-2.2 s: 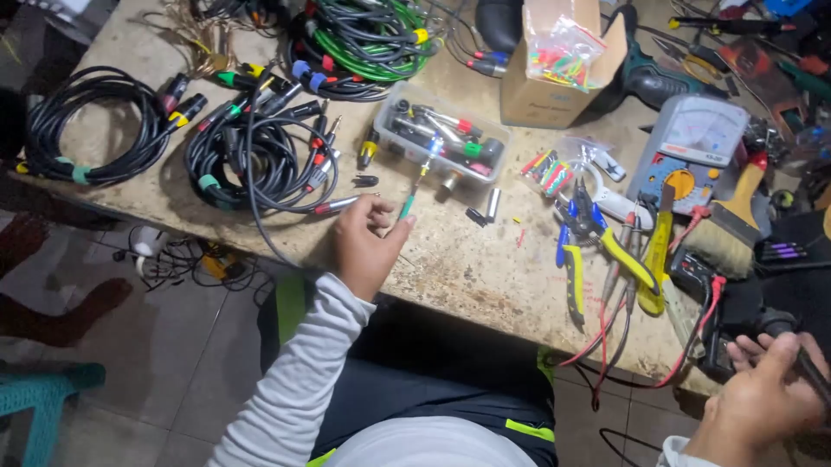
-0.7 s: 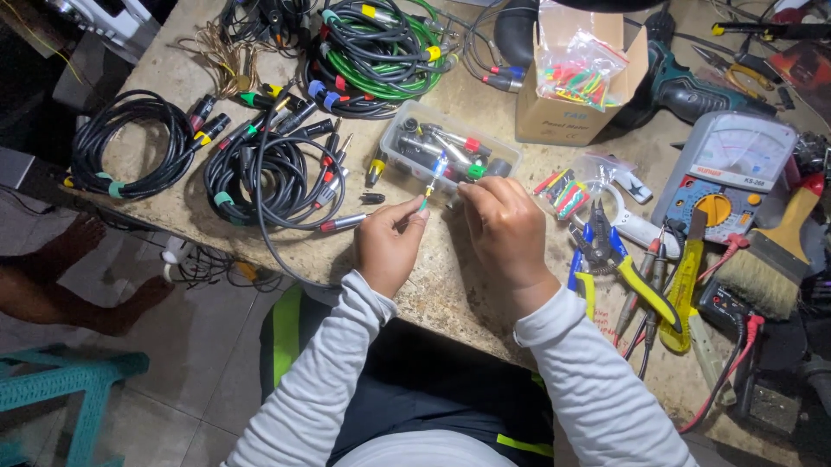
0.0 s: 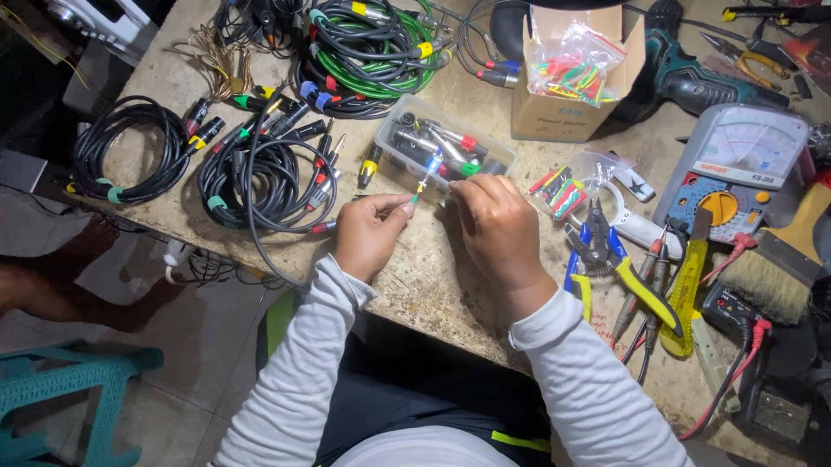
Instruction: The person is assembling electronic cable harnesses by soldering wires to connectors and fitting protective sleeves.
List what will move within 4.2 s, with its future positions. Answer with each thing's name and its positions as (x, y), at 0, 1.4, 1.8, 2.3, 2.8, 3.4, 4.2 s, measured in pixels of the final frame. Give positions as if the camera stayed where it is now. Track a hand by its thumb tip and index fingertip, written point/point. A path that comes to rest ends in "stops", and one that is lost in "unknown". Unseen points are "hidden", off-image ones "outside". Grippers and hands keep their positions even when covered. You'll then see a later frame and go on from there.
black cable with green-sleeved jack plug: (414, 200) (419, 191) (418, 191) (444, 196) (419, 196) (417, 197) (413, 203)
clear plastic box of connectors: (444, 147) (434, 145) (438, 139) (474, 100) (481, 115) stops
left hand: (409, 209)/(412, 197) (423, 189)/(418, 194) (423, 188)/(419, 195) (437, 204)/(435, 196) (411, 173)/(414, 178) (413, 193)/(414, 179) (403, 197)/(388, 164)
right hand: (457, 190)/(455, 188) (433, 185)/(440, 180) (439, 177)/(441, 173) (460, 151)/(466, 132) (425, 196)/(423, 188) (414, 200)/(419, 188) (412, 212)/(420, 198)

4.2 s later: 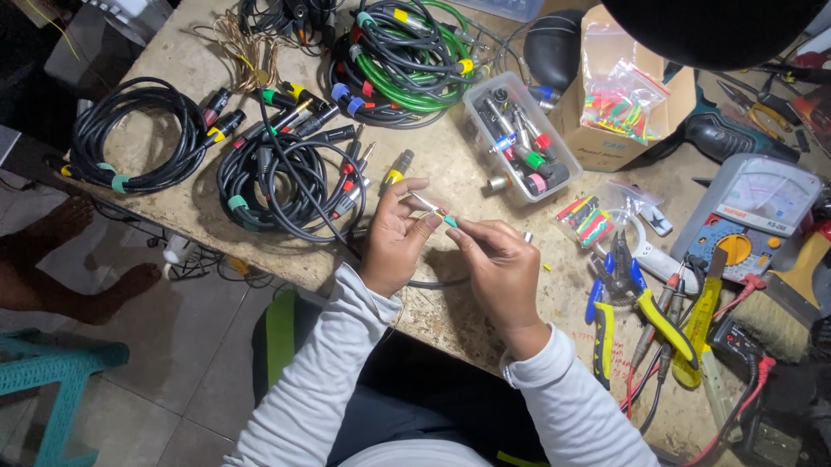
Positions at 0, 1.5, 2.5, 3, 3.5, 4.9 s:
black cable with green-sleeved jack plug: (449, 222) (437, 217) (452, 218) (454, 219) (500, 200) (537, 205)
white lighter with black top: (653, 217) (653, 217) (653, 217) (653, 217) (653, 217) (671, 200)
left hand: (439, 214)/(424, 179) (416, 201)/(402, 163) (436, 204)/(423, 168) (444, 208)/(433, 175) (435, 184)/(426, 152) (526, 206)/(527, 198)
right hand: (450, 232)/(459, 218) (444, 229)/(453, 217) (459, 231)/(465, 218) (454, 224)/(455, 217) (502, 213)/(505, 184) (668, 222)/(683, 218)

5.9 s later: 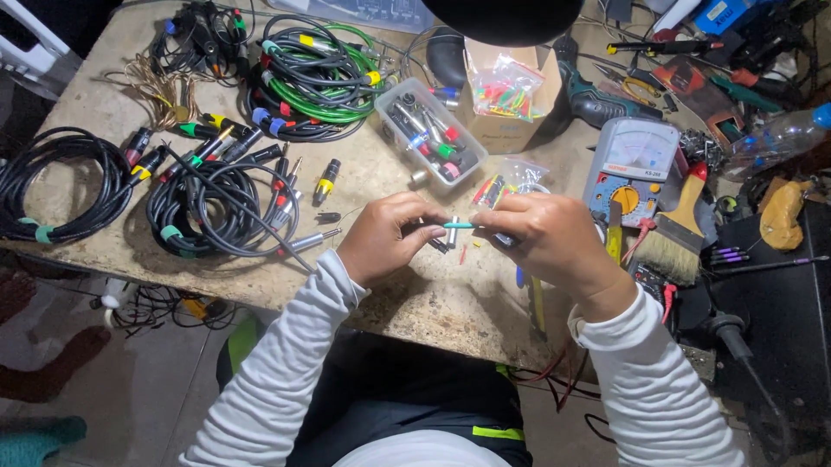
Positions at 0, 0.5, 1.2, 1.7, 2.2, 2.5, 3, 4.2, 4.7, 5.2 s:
black cable with green-sleeved jack plug: (457, 226) (487, 203) (511, 184) (525, 159) (540, 170) (533, 173) (523, 164) stops
white lighter with black top: (504, 239) (528, 213) (558, 190) (539, 215) (546, 196) (546, 196) (549, 188) (522, 196) stops
left hand: (445, 228)/(449, 215) (467, 209)/(470, 202) (498, 190)/(499, 183) (497, 170)/(503, 160) (506, 186)/(509, 179) (501, 192)/(504, 184) (496, 176)/(498, 165) stops
right hand: (485, 231)/(475, 221) (522, 202)/(508, 195) (526, 178)/(529, 193) (554, 177)/(533, 185) (518, 172)/(514, 175) (519, 175)/(513, 180) (528, 174)/(528, 172) (527, 170)/(512, 203) stops

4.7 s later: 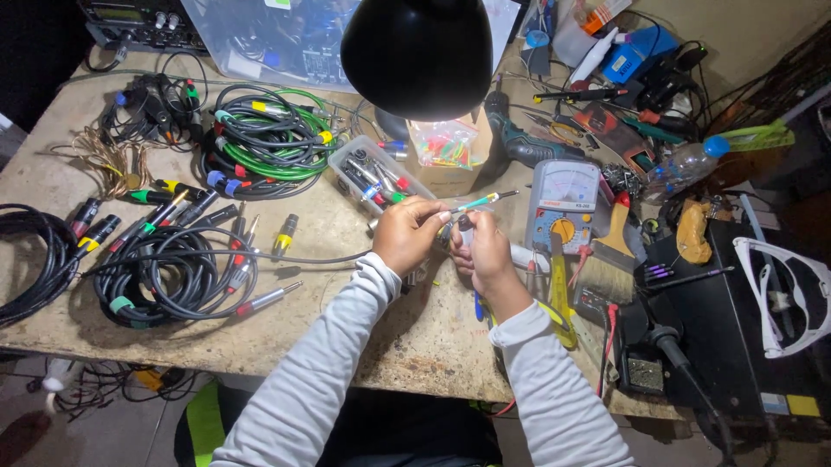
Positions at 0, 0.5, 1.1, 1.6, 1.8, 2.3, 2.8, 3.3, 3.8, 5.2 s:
black cable with green-sleeved jack plug: (474, 204) (472, 205) (471, 207) (471, 207) (471, 207) (472, 208) (471, 206) (468, 207) (469, 206) (392, 243)
left hand: (445, 216)/(448, 207) (444, 216)/(447, 208) (443, 217)/(447, 209) (445, 218)/(448, 209) (446, 218)/(447, 207) (447, 218)/(446, 206) (444, 215)/(444, 207) (442, 214)/(444, 208) (442, 215)/(443, 208) (389, 275)/(389, 266)
right hand: (468, 213)/(457, 242) (468, 213)/(458, 240) (478, 211)/(464, 238) (478, 211)/(464, 238) (477, 212)/(464, 238) (469, 215)/(458, 242) (475, 212)/(461, 237) (482, 212)/(465, 237) (464, 214)/(450, 242) (478, 242)/(477, 228)

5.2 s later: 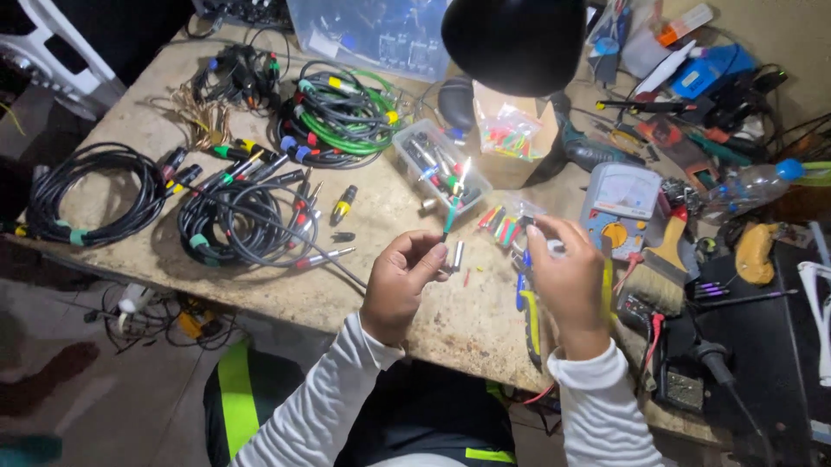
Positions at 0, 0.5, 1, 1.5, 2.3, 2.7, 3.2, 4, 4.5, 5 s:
black cable with green-sleeved jack plug: (451, 218) (402, 258) (399, 229) (427, 231) stops
blue-handled flush cutters: (523, 279) (523, 279) (523, 279) (523, 279) (523, 279) (523, 279) (538, 251) (466, 291) (462, 293) (477, 308)
yellow-handled wire stripper: (528, 301) (528, 301) (528, 301) (528, 301) (528, 301) (534, 279) (613, 312) (581, 289) stops
small black plastic connector insert: hidden (442, 267) (442, 267) (447, 270) (414, 266) (436, 275) (440, 276) (442, 273) (443, 281) (451, 286)
left hand: (444, 249)/(443, 241) (420, 281)/(423, 274) (418, 252)/(410, 247) (434, 274)/(441, 259) (414, 271)/(417, 257) (437, 284)/(433, 270) (439, 283)/(431, 272) (442, 282)/(437, 272) (442, 288)/(437, 277) (453, 298)/(448, 286)
right hand: (533, 229)/(533, 216) (472, 315)/(474, 308) (499, 289)/(502, 278) (544, 319)/(563, 311) (555, 300)/(573, 288) (551, 299)/(557, 281) (512, 288)/(536, 283) (484, 324)/(476, 331) (480, 323)/(473, 336) (491, 338)/(480, 345)

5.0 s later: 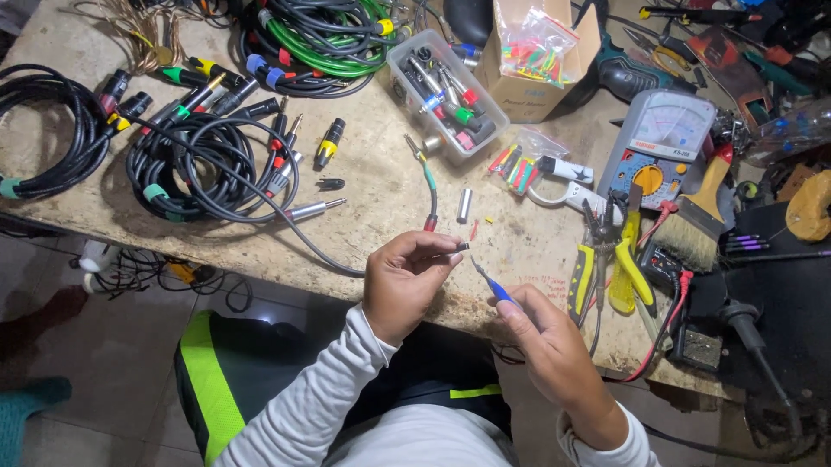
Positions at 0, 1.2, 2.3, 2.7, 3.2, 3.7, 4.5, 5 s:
black cable with green-sleeved jack plug: (430, 176) (430, 176) (430, 176) (430, 176) (430, 176) (433, 176) (461, 220) (459, 221)
blue-handled flush cutters: (497, 288) (489, 288) (496, 288) (561, 252) (574, 253) stops
small black plastic connector insert: (460, 248) (459, 252) (467, 260) (471, 304) (461, 287) (491, 272) (468, 216) (464, 220)
left hand: (461, 259)/(455, 246) (447, 283)/(453, 286) (469, 269)/(467, 255) (475, 305)/(464, 303) (458, 273)/(454, 284) (437, 187)/(425, 167) (457, 238)/(457, 217) (453, 241)/(456, 224)
right hand: (503, 305)/(490, 309) (499, 303)/(488, 319) (502, 304)/(507, 327) (546, 271)/(569, 267) (470, 297)/(457, 276) (502, 268)/(491, 261) (467, 210)/(460, 207) (467, 218)/(461, 214)

